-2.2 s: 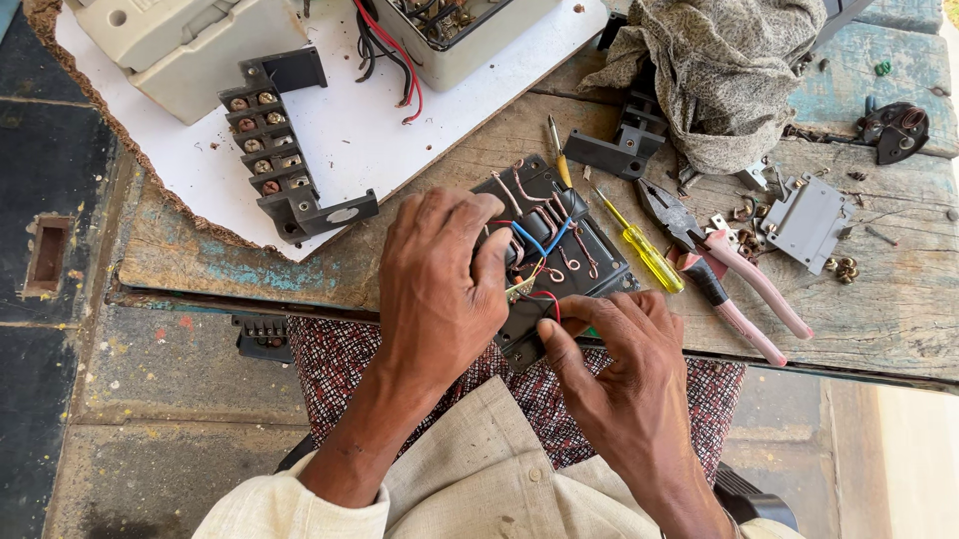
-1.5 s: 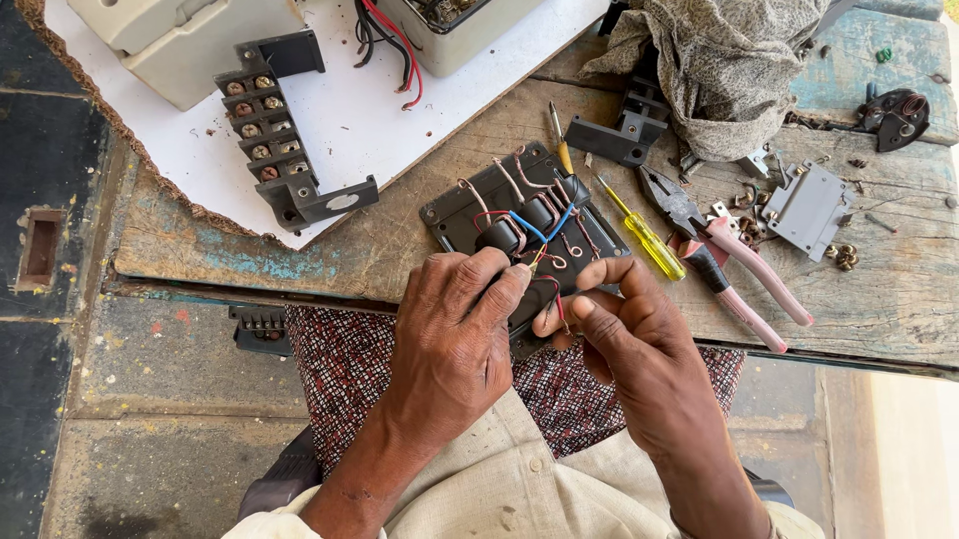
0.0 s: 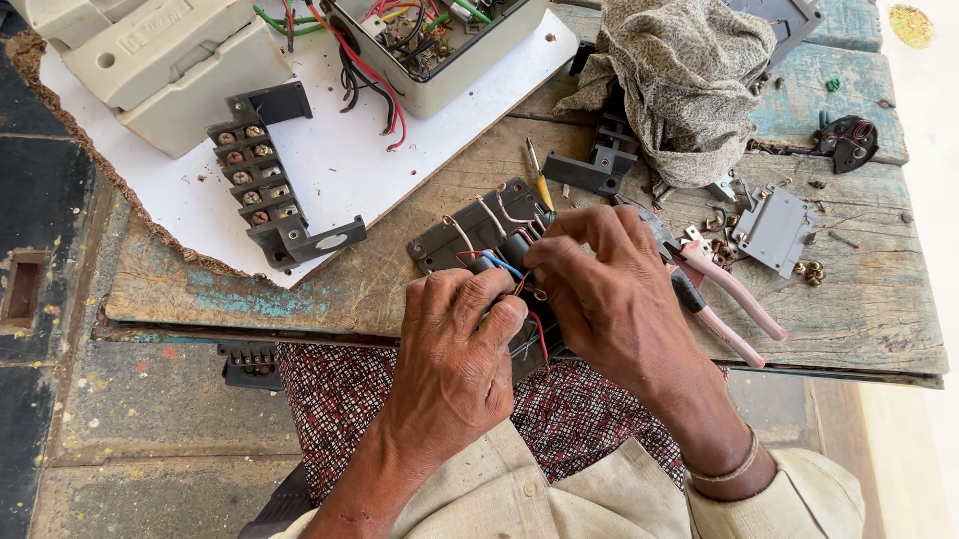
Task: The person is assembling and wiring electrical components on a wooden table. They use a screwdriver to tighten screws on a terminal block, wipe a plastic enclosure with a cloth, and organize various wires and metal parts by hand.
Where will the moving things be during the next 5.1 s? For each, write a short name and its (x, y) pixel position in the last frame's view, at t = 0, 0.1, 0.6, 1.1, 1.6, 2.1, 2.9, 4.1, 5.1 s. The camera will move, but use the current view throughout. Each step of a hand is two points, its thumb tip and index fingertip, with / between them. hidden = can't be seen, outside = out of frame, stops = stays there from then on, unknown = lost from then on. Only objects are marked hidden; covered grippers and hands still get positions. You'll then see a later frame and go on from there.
black base plate with coils and wires: (502, 262) (507, 263) (531, 274) (530, 274) (535, 272) (525, 263) (512, 271) (522, 260) (543, 247)
left hand: (497, 337)/(523, 307) (497, 331)/(520, 300) (524, 272)/(530, 228) (524, 267)/(524, 235) (518, 280)/(527, 227) (504, 350)/(537, 262) (523, 411)/(504, 282) (524, 385)/(510, 289) (539, 370)/(551, 276)
right hand: (540, 270)/(535, 254) (569, 253)/(570, 235) (563, 261)/(578, 229) (563, 246)/(569, 219) (585, 267)/(588, 240) (551, 313)/(541, 281) (517, 355)/(537, 293) (528, 339)/(560, 291) (556, 344)/(582, 298)

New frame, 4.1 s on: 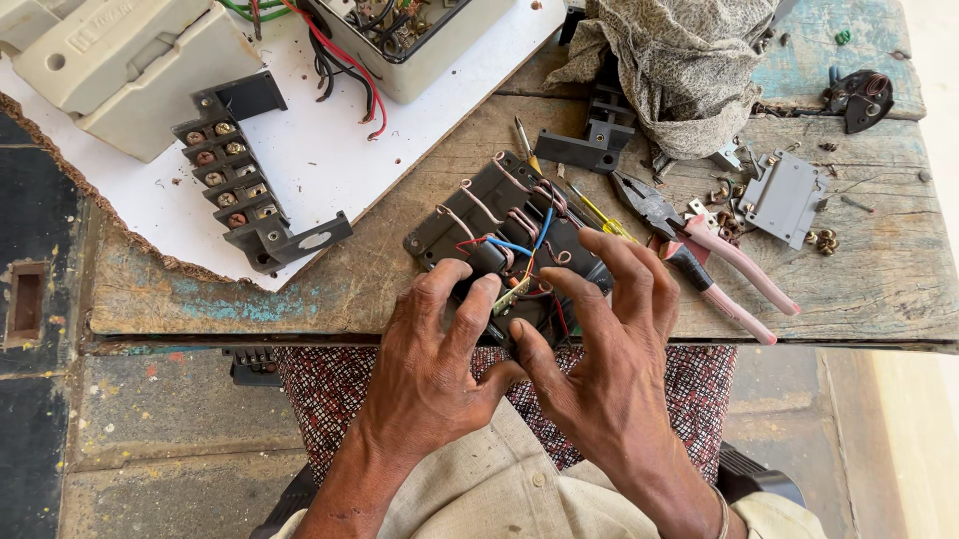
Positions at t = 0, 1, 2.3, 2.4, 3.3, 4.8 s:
black base plate with coils and wires: (509, 247) (530, 231) (477, 206) (477, 206) (477, 206) (504, 208)
black ribbed terminal block without screws: (599, 126) (599, 126) (599, 126) (599, 126) (599, 126) (710, 228)
grey patterned cloth: (677, 67) (677, 67) (648, 28) (730, 9) (798, 57) (804, 68)
left hand: (520, 376)/(496, 279) (534, 360)/(538, 264) (689, 164)/(678, 59) (778, 131)/(747, 8) (616, 265)/(608, 191) (527, 329)/(511, 217)
right hand: (518, 330)/(548, 278) (547, 334)/(571, 284) (715, 42)/(728, 31) (836, 5)/(826, 6) (658, 125)/outside (671, 324)/(887, 193)

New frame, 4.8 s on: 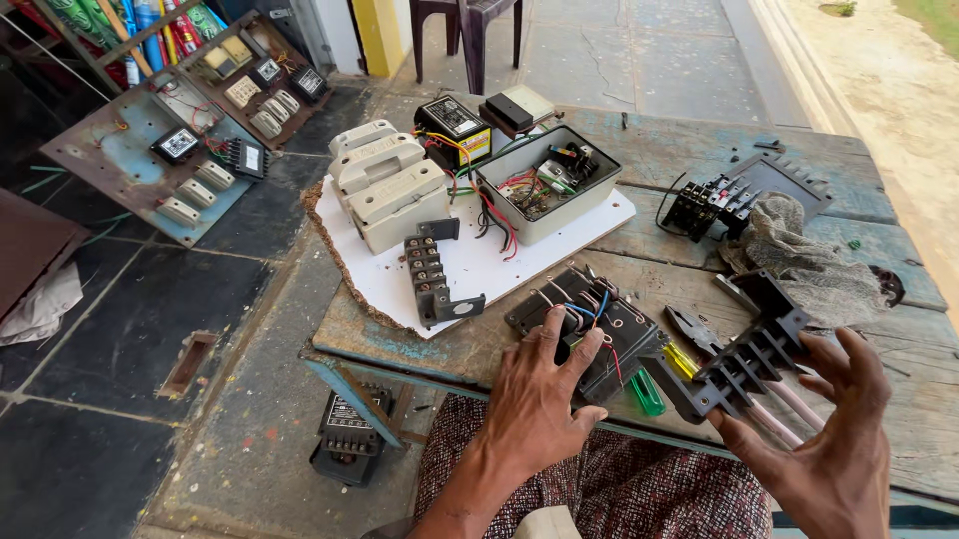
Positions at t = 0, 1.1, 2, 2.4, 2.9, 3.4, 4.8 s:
black ribbed terminal block without screws: (742, 356) (704, 371) (671, 359) (661, 352) (649, 338) (644, 337) (631, 331)
left hand: (599, 420)/(595, 327) (584, 366)/(604, 333) (602, 368)/(622, 357) (619, 368)/(616, 356) (620, 358)/(627, 342) (620, 357)/(629, 335) (629, 408)/(564, 320)
right hand: (716, 421)/(845, 325) (684, 448)/(787, 351) (651, 439)/(742, 340) (640, 430)/(736, 332) (623, 414)/(717, 316) (609, 404)/(713, 315) (619, 391)/(703, 300)

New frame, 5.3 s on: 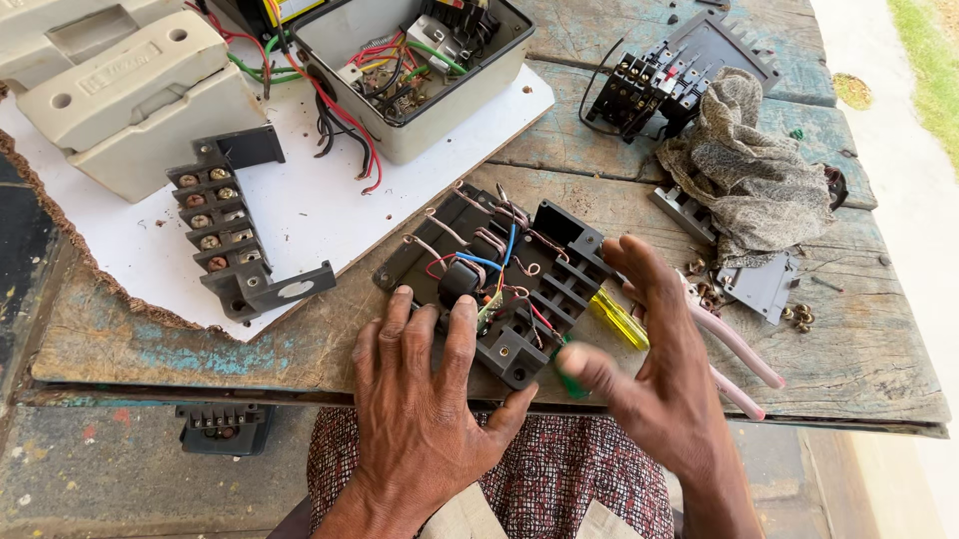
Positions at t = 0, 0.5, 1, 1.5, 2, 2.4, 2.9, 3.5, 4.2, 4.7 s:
black base plate with coils and wires: (479, 273) (477, 273) (471, 269) (480, 280) (494, 298) (488, 263) (477, 227) (448, 232) (451, 223) (447, 221)
black ribbed terminal block without screws: (547, 296) (538, 298) (532, 292) (537, 303) (522, 303) (492, 241) (477, 195) (448, 167) (444, 155) (446, 150)
left hand: (528, 396)/(464, 301) (527, 394)/(459, 301) (524, 388)/(452, 295) (519, 400)/(449, 299) (494, 403)/(410, 270) (468, 342)/(466, 265) (434, 275)/(429, 209) (394, 243)/(408, 188) (445, 202)/(406, 154) (433, 198)/(419, 150)
right hand: (557, 365)/(628, 241) (590, 268)/(593, 232) (584, 255)/(579, 226) (590, 262)/(586, 229) (589, 214)/(574, 194) (552, 147)/(553, 158) (598, 123)/(551, 145) (582, 126)/(513, 123) (563, 118)/(498, 115) (639, 195)/(623, 166)

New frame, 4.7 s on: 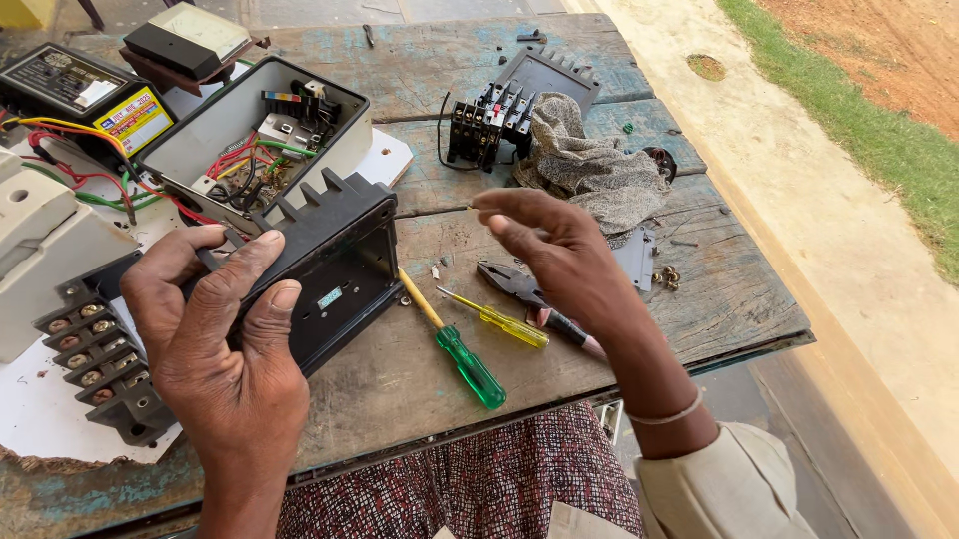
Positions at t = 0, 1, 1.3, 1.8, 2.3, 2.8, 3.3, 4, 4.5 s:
black base plate with coils and wires: (322, 292) (327, 308) (330, 294) (320, 298) (327, 295) (323, 305) (333, 302) (308, 318) (285, 320)
black ribbed terminal block without screws: (307, 232) (300, 253) (310, 238) (301, 237) (309, 243) (292, 252) (301, 249) (270, 262) (248, 266)
grey patterned cloth: (592, 165) (592, 165) (592, 165) (592, 165) (592, 165) (606, 80) (409, 177) (444, 190) (444, 190)
left hand: (304, 276)/(276, 240) (278, 321)/(268, 290) (306, 288)/(283, 261) (295, 285)/(270, 256) (311, 300)/(282, 268) (293, 305)/(274, 278) (298, 312)/(281, 290) (246, 340)/(238, 288) (235, 334)/(234, 291)
right hand: (494, 222)/(480, 201) (681, 245)/(672, 234) (609, 234)/(607, 221) (498, 293)/(482, 268) (569, 203)/(605, 143) (659, 60)/(659, 45) (460, 199)/(441, 160) (532, 220)/(536, 202) (659, 198)/(647, 190)

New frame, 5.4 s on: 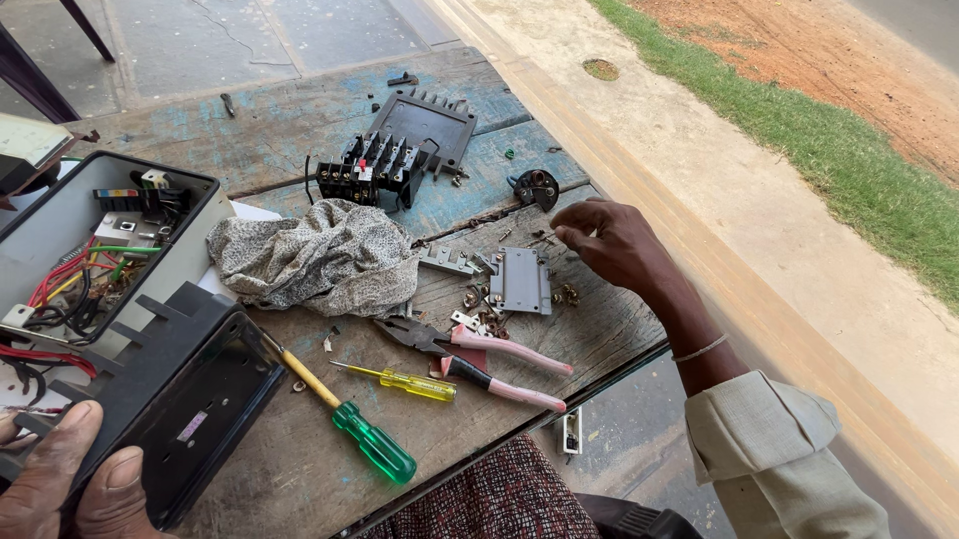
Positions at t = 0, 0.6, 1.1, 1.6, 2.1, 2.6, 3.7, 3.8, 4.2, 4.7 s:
black base plate with coils and wires: (189, 424) (206, 409) (200, 414) (191, 419) (135, 439) outside (82, 475) (99, 469) (174, 467) (152, 477)
black ribbed terminal block without screws: (138, 371) (159, 358) (148, 363) (140, 372) (34, 408) outside outside outside (104, 424) (91, 433)
grey patterned cloth: (318, 259) (318, 259) (318, 259) (318, 259) (318, 259) (318, 259) (318, 259) (318, 259) (310, 265) (499, 243)
small grey rectangular plate: (521, 280) (528, 245) (611, 235) (551, 264) (531, 278) stops
pink-handled pliers: (460, 355) (460, 355) (460, 355) (460, 355) (470, 351) (466, 333) (429, 335) stops
left hand: (135, 453)/(109, 402) (146, 446)/(112, 423) (135, 449)/(98, 415) (120, 461)/(89, 444) (30, 499)/(1, 462) outside outside outside (113, 494)/(70, 471) (90, 500)/(44, 471)
right hand: (558, 232)/(554, 227) (535, 286)/(536, 203) (595, 270)/(619, 209) (541, 301)/(551, 234) (494, 360)/(498, 289) (485, 365)/(473, 302) (411, 328)/(416, 253) (360, 316)/(379, 221) (398, 238)/(378, 224) (567, 194)/(556, 184)

